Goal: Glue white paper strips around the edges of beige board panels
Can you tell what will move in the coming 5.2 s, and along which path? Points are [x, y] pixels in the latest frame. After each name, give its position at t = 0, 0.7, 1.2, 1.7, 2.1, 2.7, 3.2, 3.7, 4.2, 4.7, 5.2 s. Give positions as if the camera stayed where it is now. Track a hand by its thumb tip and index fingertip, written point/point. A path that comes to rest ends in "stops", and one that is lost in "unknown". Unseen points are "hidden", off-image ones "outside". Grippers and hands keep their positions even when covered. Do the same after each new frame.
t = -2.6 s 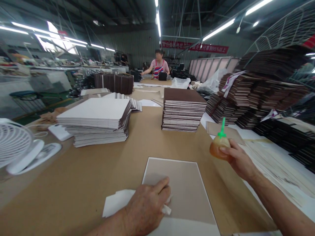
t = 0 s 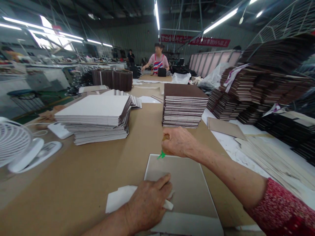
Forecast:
amber glue bottle with green nozzle: [167, 143] [161, 142] [160, 143] [160, 142] [169, 142] [191, 145] [199, 148] [171, 149] [173, 147] [180, 147] [192, 149]
right hand: [168, 142]/[166, 143] [164, 141]/[161, 142] [163, 141]/[161, 141] [162, 141]/[160, 141] [171, 141]/[168, 141] [189, 142]/[191, 144] [195, 144]/[194, 144] [170, 144]/[169, 146] [172, 144]/[171, 145] [181, 145]/[181, 146] [190, 146]/[190, 147]

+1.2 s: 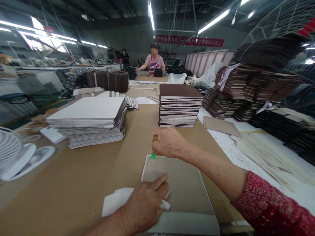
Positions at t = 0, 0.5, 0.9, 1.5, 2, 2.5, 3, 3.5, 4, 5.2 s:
amber glue bottle with green nozzle: [157, 143] [156, 143] [165, 143] [187, 144] [195, 147] [167, 149] [169, 146] [176, 147] [188, 148] [184, 150]
right hand: [159, 142]/[157, 141] [158, 142]/[156, 141] [167, 141]/[164, 141] [185, 142]/[187, 143] [191, 143]/[190, 143] [166, 144]/[165, 146] [168, 144]/[167, 145] [177, 145]/[177, 145] [186, 145]/[186, 146] [182, 148]/[185, 149]

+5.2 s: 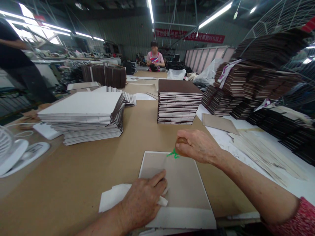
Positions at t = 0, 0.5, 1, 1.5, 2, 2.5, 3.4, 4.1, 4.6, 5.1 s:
amber glue bottle with green nozzle: [182, 146] [187, 147] [193, 147] [211, 149] [209, 149] [206, 151] [195, 148] [183, 148] [172, 147] [168, 146]
right hand: [181, 145]/[183, 146] [185, 145]/[187, 146] [192, 146]/[193, 146] [209, 145]/[209, 146] [207, 146]/[206, 147] [203, 146]/[202, 147] [192, 145]/[192, 146] [180, 144]/[179, 145] [170, 144]/[170, 144] [167, 142]/[167, 143]

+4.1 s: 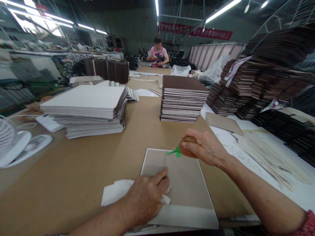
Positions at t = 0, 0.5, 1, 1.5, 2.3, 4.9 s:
amber glue bottle with green nozzle: [188, 147] [176, 146] [172, 143] [203, 148] [215, 149] [253, 145]
left hand: [155, 199]/[168, 185] [155, 199]/[168, 185] [157, 197]/[168, 186] [155, 198]/[168, 184] [158, 193]/[169, 184] unknown
right hand: [185, 143]/[184, 143] [175, 142]/[174, 143] [171, 140]/[171, 141] [197, 143]/[196, 144] [208, 145]/[206, 146] [230, 139]/[227, 131]

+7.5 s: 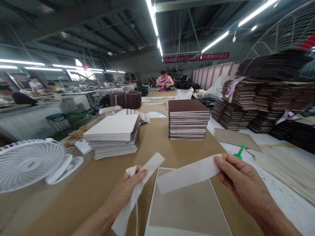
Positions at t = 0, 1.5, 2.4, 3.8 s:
bunch of white paper strips: [134, 193] [132, 215] [144, 198] [153, 175]
single white paper strip: [190, 174] [182, 180] [182, 177] [183, 176]
left hand: [146, 169]/[141, 173] [160, 189]/[156, 194] [160, 172]/[158, 177] [159, 171]/[157, 170]
right hand: [217, 158]/[216, 166] [208, 170]/[207, 178] [203, 174]/[206, 177] [203, 176]/[208, 174]

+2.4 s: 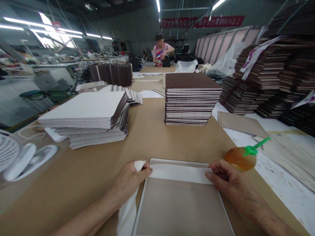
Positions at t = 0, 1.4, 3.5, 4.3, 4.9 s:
bunch of white paper strips: [129, 205] [143, 169] hidden [119, 211] [137, 196]
left hand: [151, 168]/[149, 173] [152, 164]/[149, 163] unknown
right hand: [207, 171]/[210, 173] [204, 170]/[209, 166] [205, 167]/[206, 173] [214, 170]/[213, 173] [170, 192]/[162, 170]

